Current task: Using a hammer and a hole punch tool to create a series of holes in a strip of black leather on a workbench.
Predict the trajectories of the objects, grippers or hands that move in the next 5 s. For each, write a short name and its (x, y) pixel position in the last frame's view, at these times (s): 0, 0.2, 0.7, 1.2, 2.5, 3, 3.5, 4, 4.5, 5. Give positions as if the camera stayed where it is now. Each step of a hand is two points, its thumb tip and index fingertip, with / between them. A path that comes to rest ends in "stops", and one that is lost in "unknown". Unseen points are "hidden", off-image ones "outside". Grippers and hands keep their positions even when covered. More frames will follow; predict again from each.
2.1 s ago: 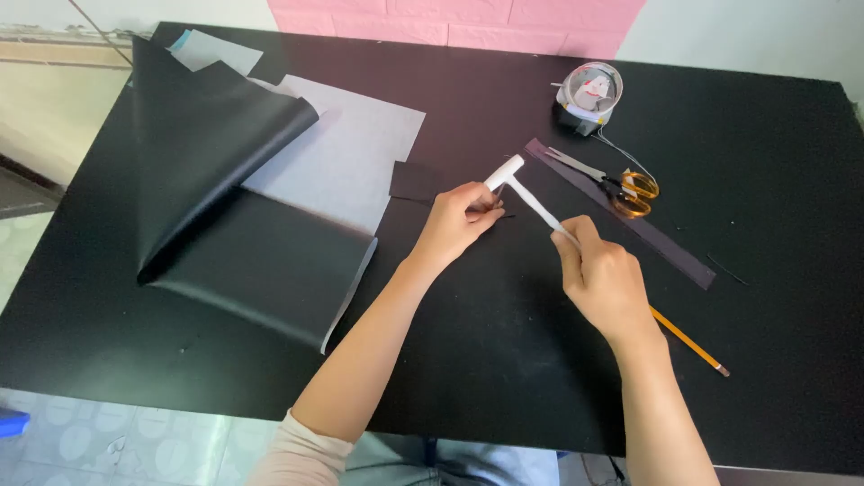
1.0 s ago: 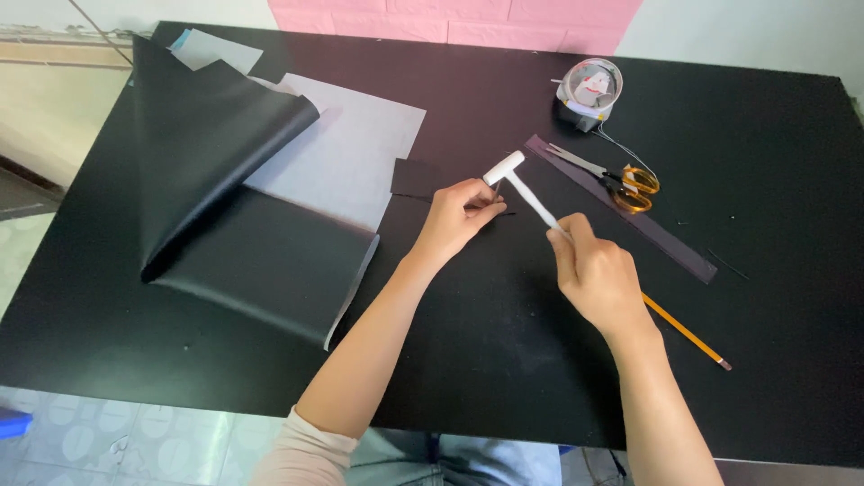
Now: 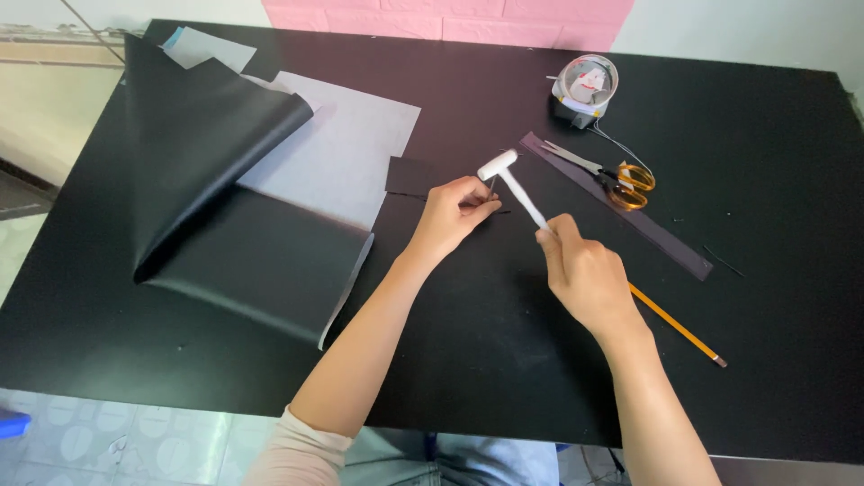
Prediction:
small white hammer: (520, 193) (533, 180) (555, 165) (554, 195) stops
metal hole punch tool: (490, 189) (491, 188) (491, 188) (493, 190) (514, 197) (518, 199) (512, 200) (508, 199) (514, 204) (521, 203)
left hand: (497, 203)/(492, 200) (495, 204)/(491, 200) (494, 203)/(491, 200) (497, 203)/(494, 202) (494, 217)/(499, 213) (494, 216)/(499, 212) (494, 218)/(499, 215) (495, 217)/(499, 215) (489, 205)/(501, 205) (522, 209)/(518, 204)
right hand: (538, 238)/(543, 245) (548, 233)/(548, 238) (569, 219)/(574, 223) (566, 218)/(577, 224) (498, 203)/(501, 218) (510, 198)/(507, 210) (499, 204)/(506, 217) (494, 208)/(506, 222) (501, 215)/(511, 224) (505, 228)/(523, 224)

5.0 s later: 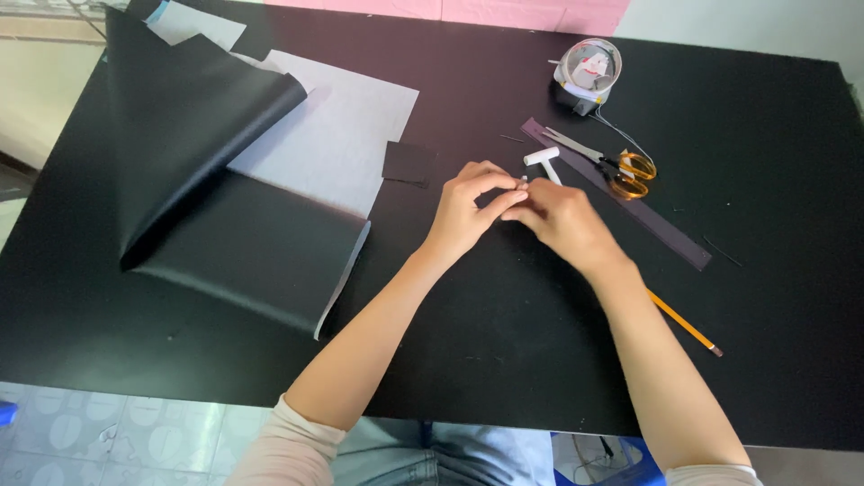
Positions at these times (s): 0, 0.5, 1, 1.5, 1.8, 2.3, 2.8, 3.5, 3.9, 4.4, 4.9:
small white hammer: (552, 174) (558, 181) (586, 153) (545, 145) (523, 164) (533, 164) (529, 173) (543, 164) (550, 164) (531, 175) (532, 178)
metal hole punch tool: (522, 186) (504, 185) (505, 183) (494, 173) stops
left hand: (523, 193)/(519, 187) (508, 193)/(502, 192) (510, 195)/(505, 193) (499, 183)/(494, 182) stops
right hand: (505, 213)/(523, 208) (570, 207)/(583, 205) (603, 178)/(601, 181) (562, 198)/(549, 196) (547, 209)/(541, 213) (557, 218)/(552, 225) (562, 214)/(545, 229) (566, 217)/(543, 236) (580, 214)/(548, 236) (558, 225)/(539, 239) (564, 220)/(544, 239)

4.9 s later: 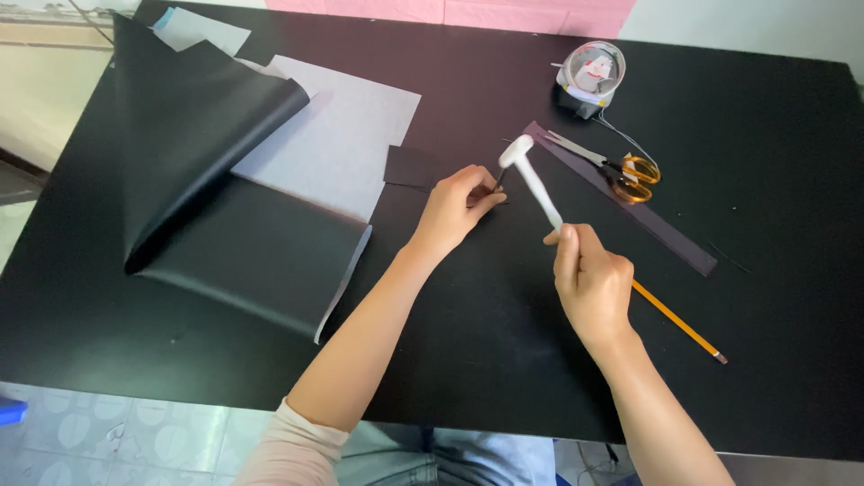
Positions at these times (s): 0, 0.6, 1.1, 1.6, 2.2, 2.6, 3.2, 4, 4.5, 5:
small white hammer: (535, 184) (534, 184) (533, 179) (539, 177) (529, 185) (555, 169) (541, 190) stops
metal hole punch tool: (499, 181) (500, 182) (500, 179) (500, 179) (498, 180) (499, 177) (521, 198) (514, 210) (535, 200) (547, 200)
small black leather strip: (494, 205) (494, 205) (494, 205) (494, 205) (494, 205) (494, 205) (494, 205) (488, 227) (492, 225) (504, 218)
left hand: (503, 194)/(494, 190) (504, 193)/(496, 191) (505, 195)/(494, 191) (505, 194)/(494, 190) (505, 192)/(496, 190) (503, 193)/(497, 192) (527, 213)/(519, 209) (505, 214)/(511, 214) stops
right hand: (567, 227)/(547, 244) (572, 225)/(553, 241) (561, 222)/(557, 231) (567, 226)/(558, 235) (561, 225)/(551, 233) (580, 215)/(574, 222) (550, 199)/(559, 194) (512, 201)/(521, 219) (527, 194)/(525, 215) (549, 186)/(532, 208)

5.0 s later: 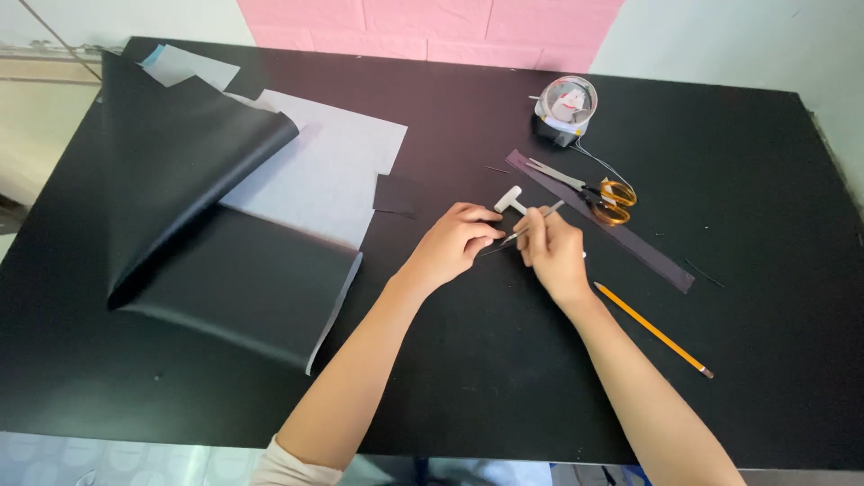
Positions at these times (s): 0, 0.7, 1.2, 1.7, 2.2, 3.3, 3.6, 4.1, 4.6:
small white hammer: (522, 209) (522, 209) (522, 209) (522, 209) (522, 209) (553, 181) (547, 176) (516, 210) (521, 207)
metal hole punch tool: (531, 224) (527, 226) (520, 231) (508, 230) (510, 226) (484, 201) stops
left hand: (491, 240)/(498, 240) (490, 238)/(498, 240) (489, 237)/(500, 241) (488, 235)/(497, 242) (505, 219)/(515, 198) (482, 219)/(482, 212) stops
right hand: (532, 211)/(517, 232) (525, 212)/(516, 233) (516, 217)/(513, 237) (499, 222)/(508, 243) (496, 229)/(512, 247) (573, 217)/(570, 208) (563, 218)/(550, 213) (536, 239)/(536, 244) (544, 243)/(540, 250)

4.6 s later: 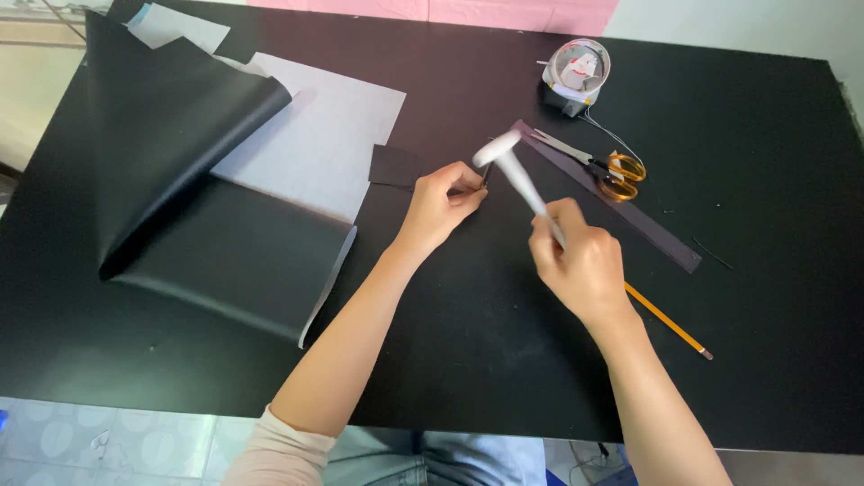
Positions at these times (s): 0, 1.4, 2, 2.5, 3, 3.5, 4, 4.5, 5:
small white hammer: (520, 180) (513, 187) (532, 162) (533, 162) (515, 174) (532, 164) (528, 169) (526, 170) (516, 177)
right hand: (545, 219)/(541, 226) (549, 210)/(536, 232) (558, 204)/(556, 212) (545, 210)/(545, 213) (534, 219)/(539, 218) (545, 213)/(544, 213) (533, 221)/(538, 215) (533, 222)/(533, 212) (535, 219)/(539, 222)

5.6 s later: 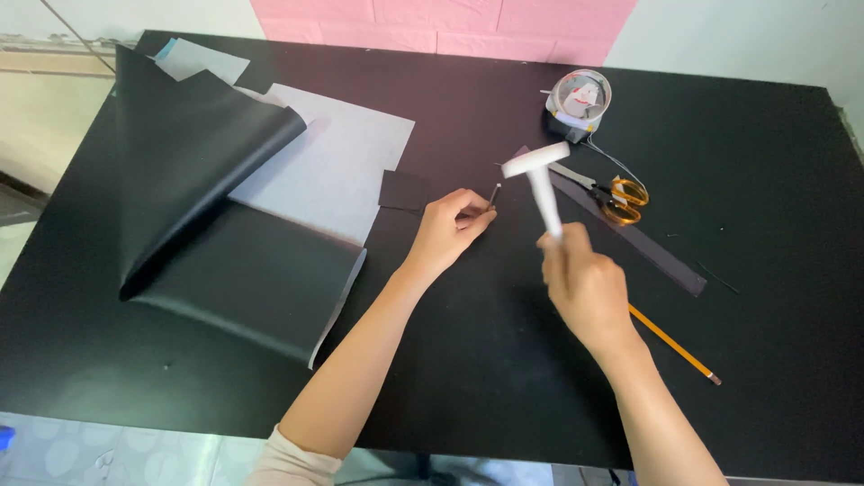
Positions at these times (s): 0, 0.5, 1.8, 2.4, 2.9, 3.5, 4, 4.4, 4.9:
small white hammer: (544, 193) (540, 195) (543, 212) (534, 215) stops
metal hole punch tool: (493, 198) (493, 197) (493, 207) (521, 225) (513, 230) stops
left hand: (493, 214)/(491, 209) (494, 214)/(492, 208) (493, 217)/(492, 212) (485, 224)/(485, 221) (492, 235)/(494, 236) stops
right hand: (552, 245)/(549, 252) (556, 244)/(547, 256) (549, 234)/(558, 244) (504, 219)/(513, 239) (492, 232)/(503, 242) (504, 220)/(506, 231) (494, 224)/(505, 235) (490, 231)/(504, 242) (489, 238)/(505, 244)

